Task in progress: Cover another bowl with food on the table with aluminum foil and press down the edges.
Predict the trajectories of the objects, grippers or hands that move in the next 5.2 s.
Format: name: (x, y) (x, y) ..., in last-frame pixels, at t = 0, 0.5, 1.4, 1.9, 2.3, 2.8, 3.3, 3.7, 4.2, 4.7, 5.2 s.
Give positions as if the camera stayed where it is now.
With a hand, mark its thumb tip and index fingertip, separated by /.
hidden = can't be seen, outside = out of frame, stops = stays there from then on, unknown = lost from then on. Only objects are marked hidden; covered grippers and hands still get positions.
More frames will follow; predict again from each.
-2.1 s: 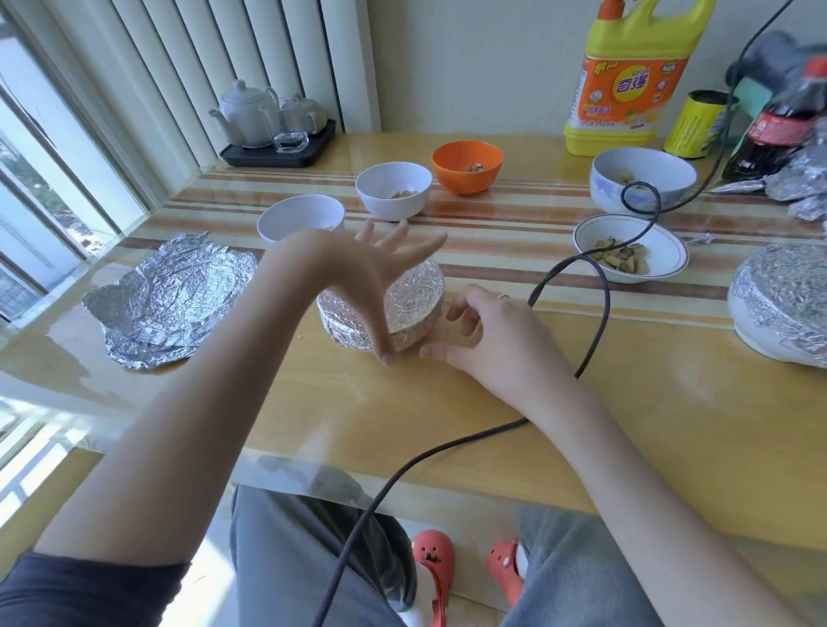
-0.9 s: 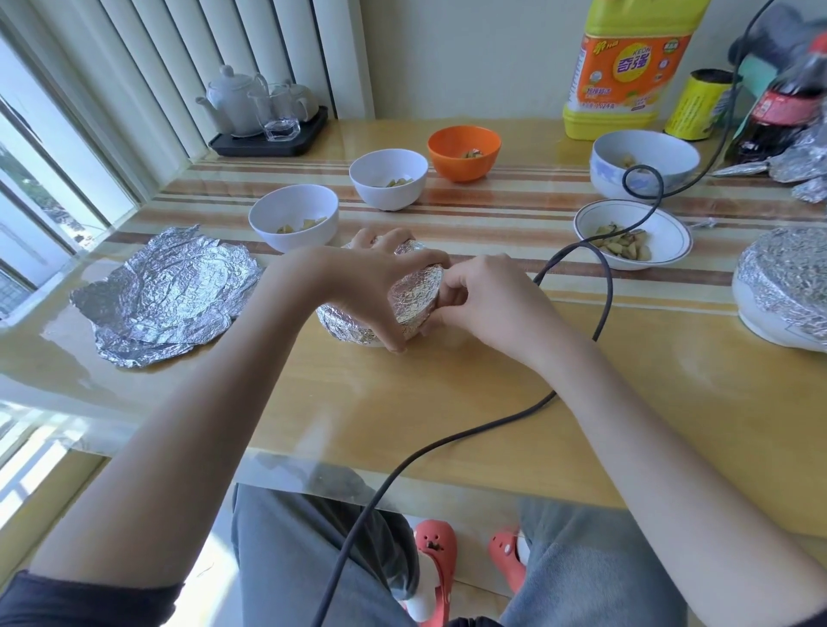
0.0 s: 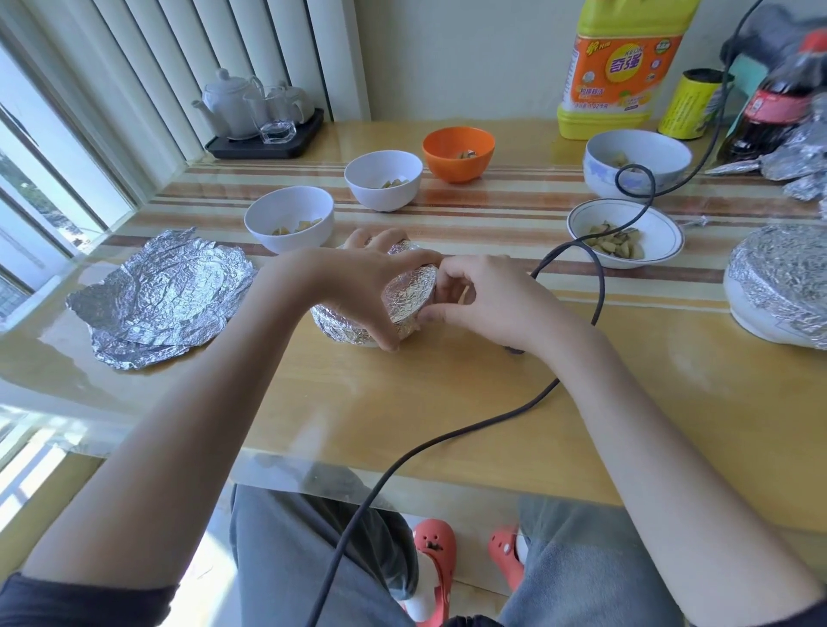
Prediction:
left hand: (388, 347)/(439, 254) (389, 345)/(441, 252) (394, 364)/(438, 240) (393, 355)/(437, 252) (393, 355)/(434, 249) (394, 354)/(436, 249) (393, 352)/(441, 254) (393, 350)/(441, 255) (393, 348)/(441, 256) (411, 342)/(426, 250) (416, 372)/(446, 247)
right hand: (411, 319)/(442, 305) (427, 317)/(439, 262) (413, 323)/(437, 289) (420, 309)/(440, 283) (423, 307)/(436, 290) (429, 291)/(447, 286) (426, 291)/(459, 281) (465, 274)/(447, 266) (447, 337)/(429, 285) (444, 342)/(412, 280) (413, 340)/(428, 290)

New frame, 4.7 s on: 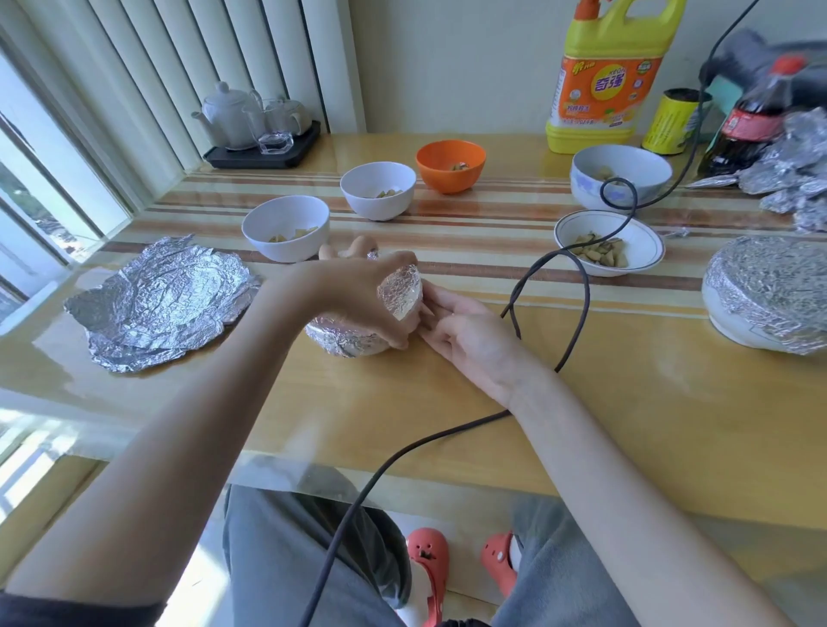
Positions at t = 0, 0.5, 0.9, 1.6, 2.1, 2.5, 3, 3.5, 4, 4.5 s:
left hand: (403, 346)/(419, 257) (408, 374)/(438, 254) (409, 370)/(439, 256) (408, 367)/(439, 266) (409, 367)/(438, 265) (409, 364)/(438, 261) (451, 329)/(413, 218) (384, 370)/(433, 271) stops
right hand: (435, 346)/(405, 286) (405, 344)/(420, 295) (417, 323)/(428, 300) (417, 317)/(437, 301) (415, 306)/(423, 299) (416, 292)/(435, 295) (440, 307)/(443, 302) (396, 344)/(420, 323) (416, 316)/(422, 326) (415, 321)/(430, 313)

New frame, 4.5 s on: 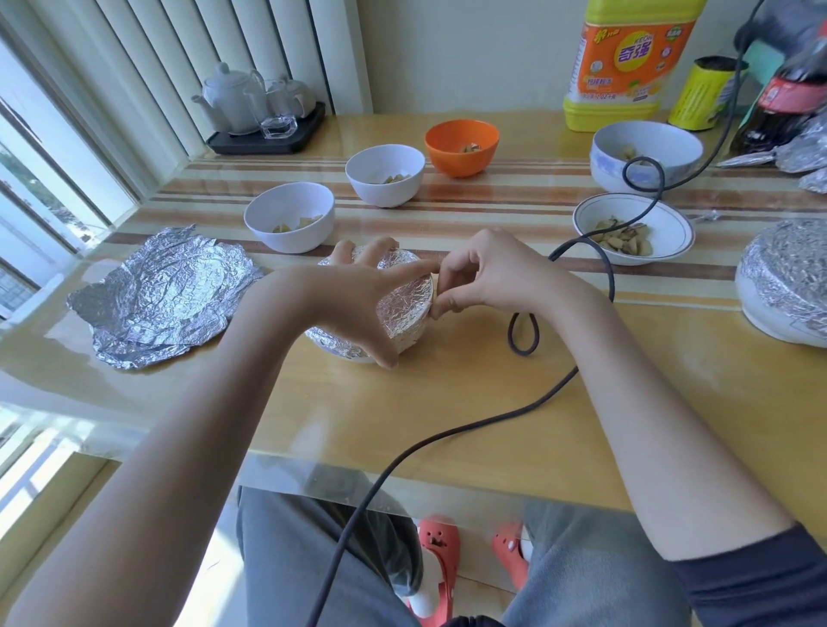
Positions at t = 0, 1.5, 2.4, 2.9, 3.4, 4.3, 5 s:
foil-covered bowl: (371, 306) (368, 308) (368, 309) (366, 307) (356, 315) stops
crumpled aluminum foil sheet: (164, 296) (164, 296) (164, 296) (164, 296) (164, 296) (164, 296) (208, 289)
left hand: (388, 366)/(440, 258) (416, 380)/(433, 248) (416, 379)/(432, 251) (413, 370)/(430, 250) (430, 348)/(405, 243) (397, 389)/(416, 255) (215, 304)/(158, 288)
right hand: (424, 316)/(441, 307) (417, 329)/(430, 336) (421, 316)/(444, 312) (440, 293)/(433, 279) (431, 309)/(411, 273) (409, 342)/(419, 310) (415, 338)/(419, 316)

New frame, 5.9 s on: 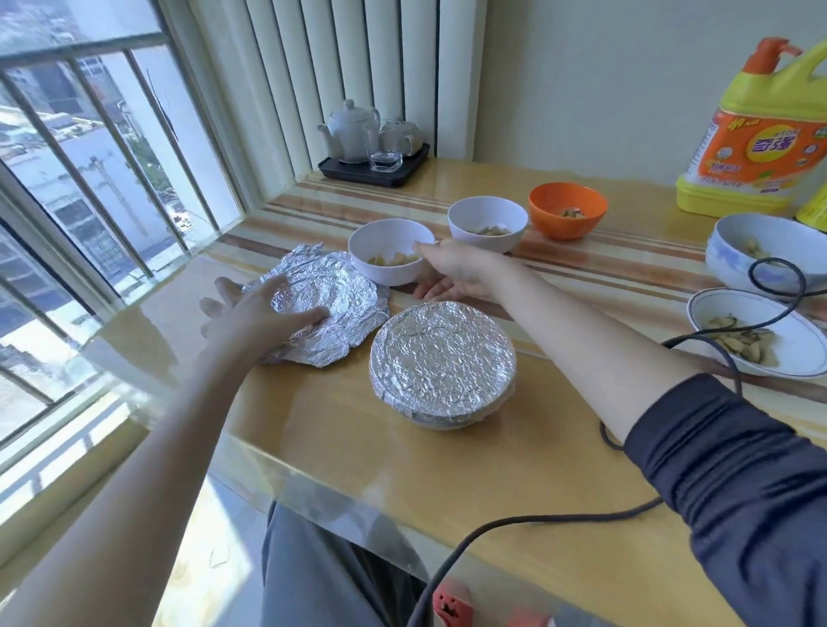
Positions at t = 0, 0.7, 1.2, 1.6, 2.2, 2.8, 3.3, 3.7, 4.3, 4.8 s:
crumpled aluminum foil sheet: (319, 305) (321, 295) (290, 294) stops
small white bowl with food: (392, 251) (378, 260) stops
left hand: (334, 308)/(289, 281) (312, 286)/(299, 267) (423, 301)/(430, 261) (513, 439)/(539, 312) (512, 418)/(515, 345) (515, 423)/(516, 344) (516, 425)/(519, 350) (517, 426)/(524, 350) (519, 419)/(515, 334) (516, 421)/(503, 337)
right hand: (415, 248)/(418, 263) (406, 238)/(409, 257) (528, 282)/(500, 282) (506, 412)/(526, 358) (500, 388)/(524, 358) (508, 375)/(520, 360) (500, 374)/(529, 359) (500, 368)/(500, 358) (517, 351)/(513, 347) (522, 352)/(492, 334)

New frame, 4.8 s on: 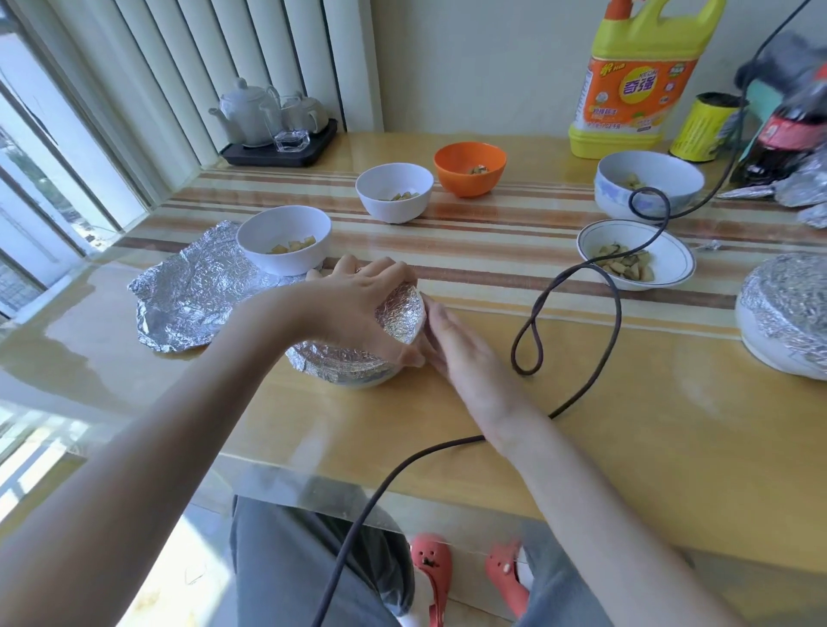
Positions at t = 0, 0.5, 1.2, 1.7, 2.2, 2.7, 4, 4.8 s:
foil-covered bowl: (358, 330) (351, 334) (353, 335) (352, 336) (353, 343) (353, 343) (359, 338) (372, 315)
left hand: (425, 362)/(415, 292) (424, 351)/(419, 259) (381, 388)/(427, 282) (385, 384)/(422, 282) (406, 364)/(391, 248) (295, 260)/(325, 252) (293, 277)/(336, 290) (294, 309)/(279, 278)
right hand: (425, 299)/(403, 291) (448, 322)/(426, 300) (412, 357)/(415, 307) (413, 317)/(404, 295) (437, 364)/(430, 321) (392, 260)/(380, 249) (383, 252)/(371, 297) (471, 274)/(449, 275)

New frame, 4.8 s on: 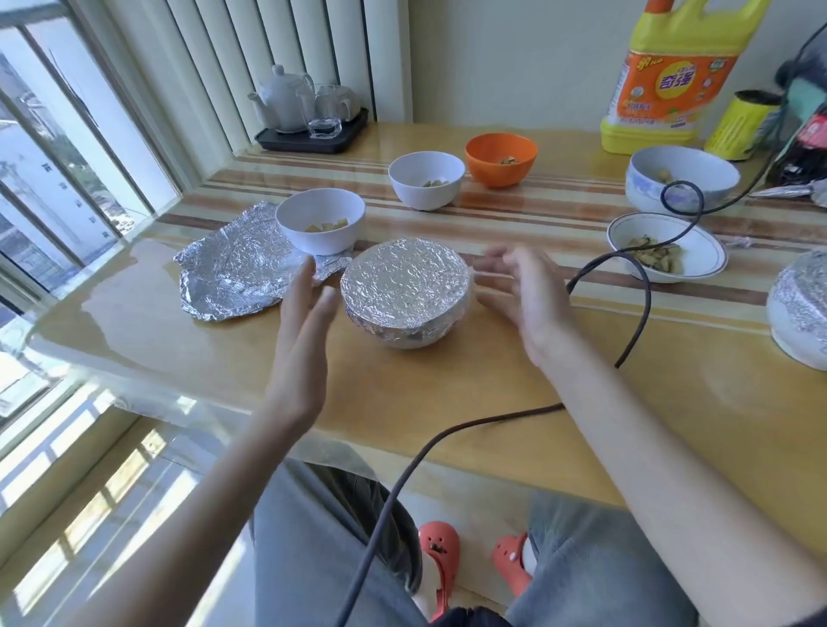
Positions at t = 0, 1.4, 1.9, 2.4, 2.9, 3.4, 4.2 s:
left hand: (335, 281)/(318, 253) (447, 328)/(485, 277) (445, 330)/(479, 274) (440, 335)/(477, 266) (444, 334)/(474, 260) (444, 332)/(472, 263) (446, 344)/(460, 240)
right hand: (502, 259)/(480, 259) (451, 306)/(488, 302) (453, 312)/(473, 307) (459, 302)/(476, 289) (459, 318)/(464, 268) (454, 315)/(474, 277) (487, 295)/(490, 271)

